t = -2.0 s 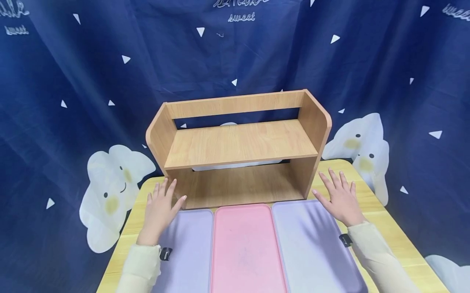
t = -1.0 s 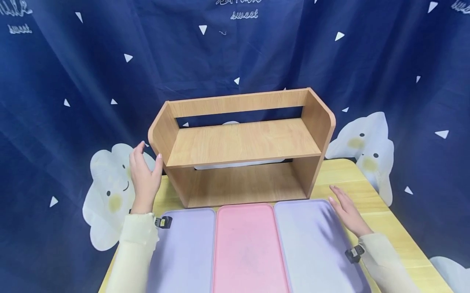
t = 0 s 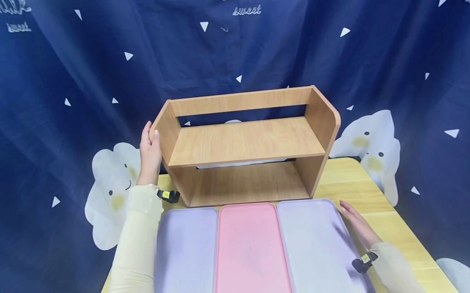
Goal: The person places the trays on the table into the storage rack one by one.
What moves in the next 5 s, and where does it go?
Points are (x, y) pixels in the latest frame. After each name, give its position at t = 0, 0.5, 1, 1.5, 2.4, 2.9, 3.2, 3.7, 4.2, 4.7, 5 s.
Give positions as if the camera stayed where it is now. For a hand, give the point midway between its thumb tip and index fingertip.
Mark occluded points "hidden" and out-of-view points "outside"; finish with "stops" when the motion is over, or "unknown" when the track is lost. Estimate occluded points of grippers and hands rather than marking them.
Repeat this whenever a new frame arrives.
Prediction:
light purple plastic tray: (321, 247) (321, 247) (321, 247) (321, 247) (321, 246) (325, 242) (328, 234) (303, 222) (278, 223) (255, 189) (245, 168)
right hand: (342, 206) (347, 222) (347, 232) (350, 231) (348, 229) (351, 228) (359, 223) (339, 210) (315, 201) (292, 165) (280, 149)

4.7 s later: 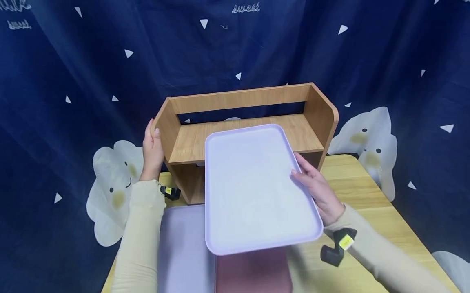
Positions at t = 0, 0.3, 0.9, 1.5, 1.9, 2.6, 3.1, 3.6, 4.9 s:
light purple plastic tray: (256, 184) (245, 164) (220, 144) (209, 148) (207, 144) stops
right hand: (292, 161) (279, 145) (248, 126) (237, 130) (233, 128) (231, 131) (237, 132) (245, 138) (276, 211)

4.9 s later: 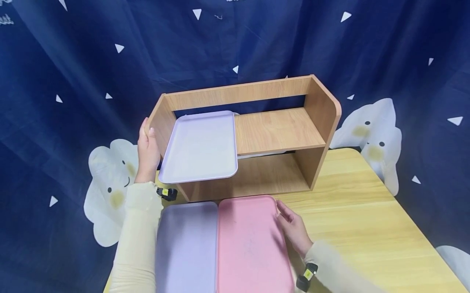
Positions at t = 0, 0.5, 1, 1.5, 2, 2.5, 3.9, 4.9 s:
pink plastic tray: (253, 243) (253, 243) (253, 243) (253, 243) (253, 243) (253, 243) (258, 235) (303, 207)
right hand: (276, 209) (280, 224) (279, 231) (279, 233) (281, 235) (281, 233) (284, 221) (344, 188)

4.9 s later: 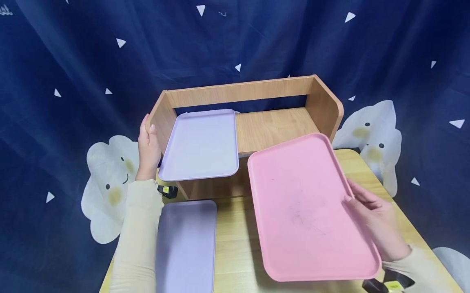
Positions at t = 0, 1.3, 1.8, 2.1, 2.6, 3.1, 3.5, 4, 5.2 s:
pink plastic tray: (306, 207) (280, 139) (279, 142) (279, 142) (277, 142) (277, 141) (276, 137) stops
right hand: (346, 189) (313, 121) (310, 124) (310, 127) (307, 127) (307, 126) (305, 123) (308, 125) (219, 232)

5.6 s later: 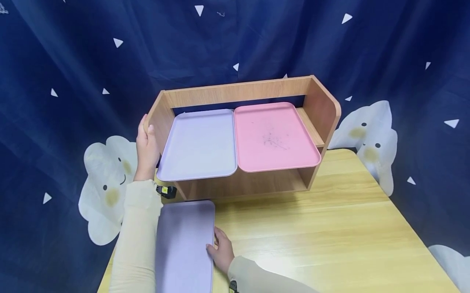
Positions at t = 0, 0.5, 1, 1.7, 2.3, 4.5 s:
light purple plastic tray: (184, 247) (188, 247) (196, 249) (211, 246) (230, 227) (244, 178)
right hand: (209, 237) (217, 233) (222, 239) (237, 231) (262, 219) (249, 202)

